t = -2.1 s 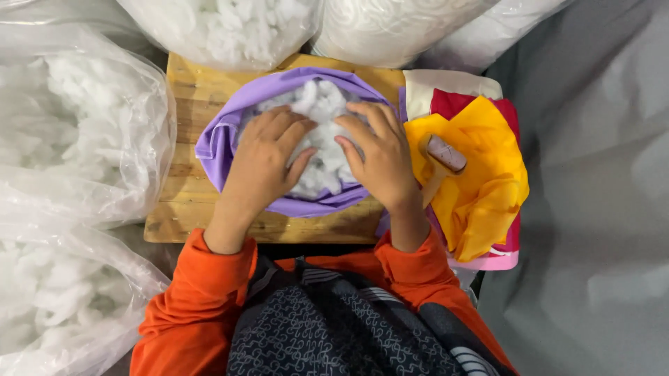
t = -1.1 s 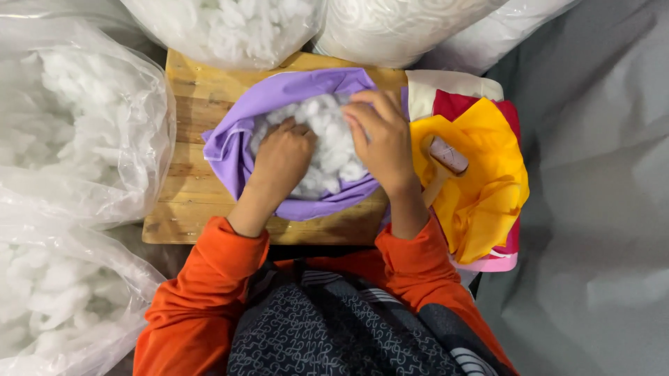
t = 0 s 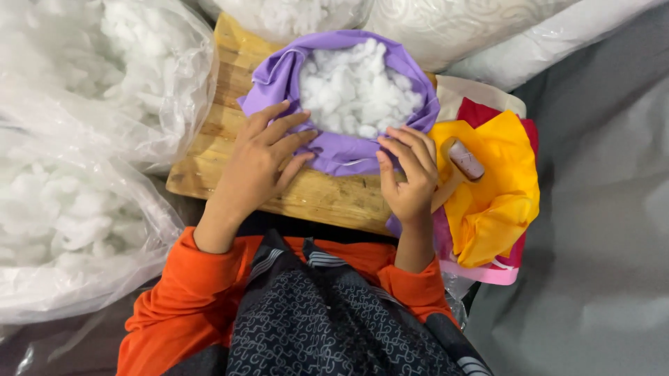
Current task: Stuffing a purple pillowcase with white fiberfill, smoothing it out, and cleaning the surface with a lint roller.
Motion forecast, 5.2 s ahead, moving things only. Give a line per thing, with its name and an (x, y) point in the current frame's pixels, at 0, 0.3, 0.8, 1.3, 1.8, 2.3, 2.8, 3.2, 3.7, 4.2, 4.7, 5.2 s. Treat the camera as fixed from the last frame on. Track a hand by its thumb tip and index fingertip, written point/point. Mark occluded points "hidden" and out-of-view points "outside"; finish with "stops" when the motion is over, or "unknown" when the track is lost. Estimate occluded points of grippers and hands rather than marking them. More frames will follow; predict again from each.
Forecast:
handful of white fiberfill: hidden hidden hidden (77, 224) (99, 189) (350, 69) (349, 66) (359, 74) (346, 75) (354, 88) (348, 106) (343, 111)
left hand: (313, 154)/(313, 137) (297, 180)/(299, 152) (37, 216)/outside (81, 225)/(22, 190) (81, 167)/(68, 173) (327, 17)/(318, 28) (328, 53)/(350, 21) (336, 105)/(372, 50) (299, 61)/(323, 48) (334, 102)/(357, 77) (347, 117)/(343, 97) (328, 140)/(334, 104)
right hand: (378, 150)/(379, 137) (351, 155)/(354, 140) (107, 237)/(72, 229) (91, 232)/(78, 224) (125, 222)/(88, 152) (405, 107)/(400, 87) (359, 107)/(355, 109) (357, 103)/(371, 67) (422, 81)/(425, 79) (351, 100)/(351, 88) (353, 112)/(348, 109) (351, 127)/(352, 100)

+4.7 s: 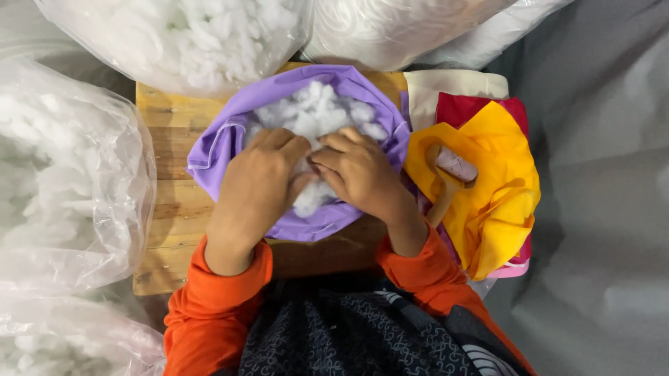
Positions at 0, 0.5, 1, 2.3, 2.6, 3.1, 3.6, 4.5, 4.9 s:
purple pillowcase: (301, 154) (301, 161) (297, 157) (312, 208) (313, 234) (341, 295) (346, 256) (340, 224) (336, 208)
left hand: (316, 177)/(305, 154) (301, 195)/(297, 152) (275, 164)/(270, 156) (247, 210)/(230, 207) (113, 256)/(170, 235) (105, 300)/(55, 290) outside (288, 307)/(277, 300) (296, 320)/(288, 314)
right hand: (321, 167)/(315, 161) (324, 176)/(317, 146) (332, 172)/(330, 160) (412, 200)/(393, 162) (483, 186)/(456, 176) (592, 202)/(632, 208) outside (351, 312)/(354, 312) (295, 324)/(299, 313)

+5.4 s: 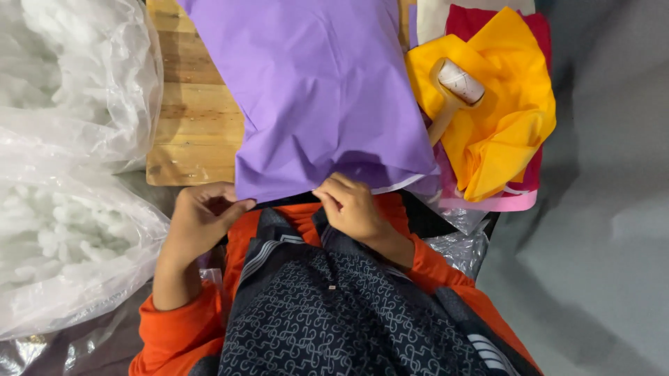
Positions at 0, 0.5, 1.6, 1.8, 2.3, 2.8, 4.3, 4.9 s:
purple pillowcase: (319, 94) (298, 83) (322, 60) (321, 44) (296, 56) (297, 60) (291, 83) (319, 83)
left hand: (256, 203)/(254, 197) (228, 161)/(173, 94) (269, 71)/(197, 12) (267, 94)/(212, 45) (219, 56)/(163, 20) (232, 26)/outside (251, 80)/(176, 34) (319, 78)/(316, 45)
right hand: (320, 191)/(319, 196) (418, 141)/(423, 112) (416, 32)/(433, 13) (439, 33)/(459, 18) (454, 38)/(474, 25) (385, 63)/(459, 17) (355, 91)/(393, 39) (321, 83)/(318, 50)

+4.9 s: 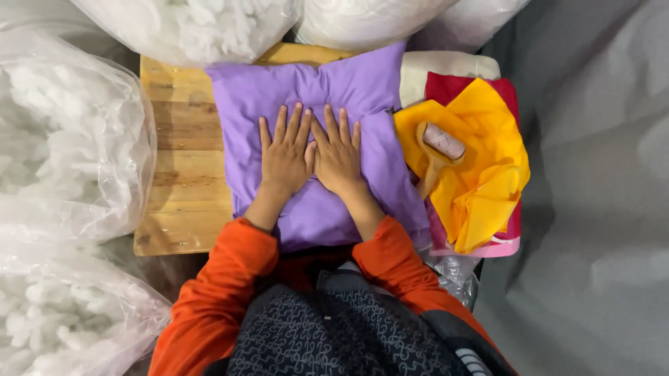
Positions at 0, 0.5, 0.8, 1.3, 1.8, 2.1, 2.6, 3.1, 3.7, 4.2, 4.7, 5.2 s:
purple pillowcase: (314, 151) (318, 155) (316, 153) (316, 148) (315, 157) (309, 155) (309, 174) (350, 156) (309, 167) (304, 156) (304, 158) (310, 158)
left hand: (315, 147)/(311, 118) (324, 143)/(313, 111) (310, 134)/(285, 97) (311, 143)/(295, 109) (310, 197)/(308, 165) (275, 183)/(237, 158) (274, 218)/(286, 212) (318, 232)/(302, 190) (304, 160)/(293, 124) (299, 148)/(285, 106) (319, 186)/(299, 146) (326, 200)/(314, 165)
right hand: (316, 150)/(312, 121) (327, 128)/(332, 98) (347, 111)/(362, 80) (325, 128)/(332, 97) (337, 191)/(341, 162) (348, 177)/(356, 146) (306, 249)/(294, 223) (441, 239)/(490, 221) (298, 162)/(298, 126) (295, 116)/(304, 81) (315, 167)/(319, 135) (319, 210)/(318, 179)

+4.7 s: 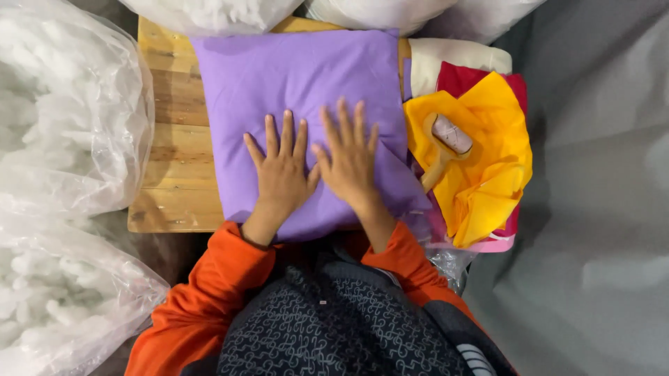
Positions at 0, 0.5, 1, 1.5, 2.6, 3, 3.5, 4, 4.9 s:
lint roller with yellow handle: (446, 145) (446, 145) (446, 145) (446, 145) (448, 145) (447, 147) (437, 100) (277, 108) (254, 90)
clear plastic bag of fiberfill: (214, 14) (214, 14) (214, 14) (214, 14) (214, 14) (207, 15) outside outside (193, 0)
left hand: (321, 164)/(303, 120) (329, 179)/(318, 141) (305, 169)/(281, 131) (293, 160)/(261, 124) (312, 141)/(300, 104) (222, 46)/(233, 34) outside unknown
right hand: (318, 144)/(325, 109) (320, 189)/(321, 156) (341, 173)/(355, 140) (336, 160)/(355, 128) (411, 160)/(425, 149) (429, 182)/(450, 157) (427, 149)/(454, 126) (301, 149)/(292, 118) (258, 116)/(257, 102)

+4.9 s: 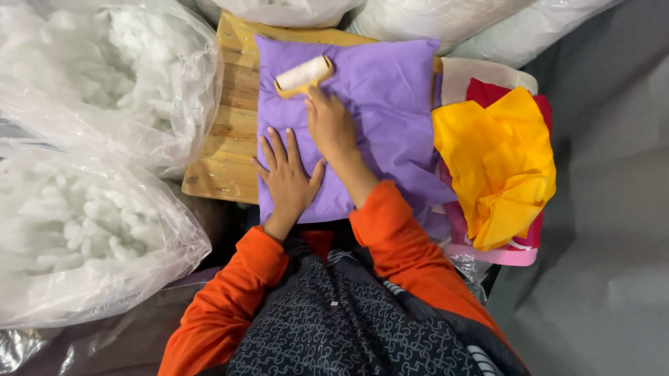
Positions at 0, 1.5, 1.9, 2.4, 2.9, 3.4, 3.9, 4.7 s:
lint roller with yellow handle: (307, 81) (388, 182) (388, 106) (383, 77) (416, 134) (412, 97) (420, 185) (359, 155)
left hand: (323, 163)/(288, 132) (329, 149)/(294, 111) (383, 195)/(362, 150) (385, 198)/(361, 140) (384, 202)/(358, 141) (387, 201)/(355, 139) (357, 203)/(331, 137) (341, 201)/(302, 138)
right hand: (308, 102)/(309, 91) (396, 205)/(389, 186) (387, 131)/(388, 114) (382, 103)/(385, 86) (418, 158)/(421, 141) (422, 117)/(421, 103) (430, 217)/(425, 194) (372, 179)/(364, 160)

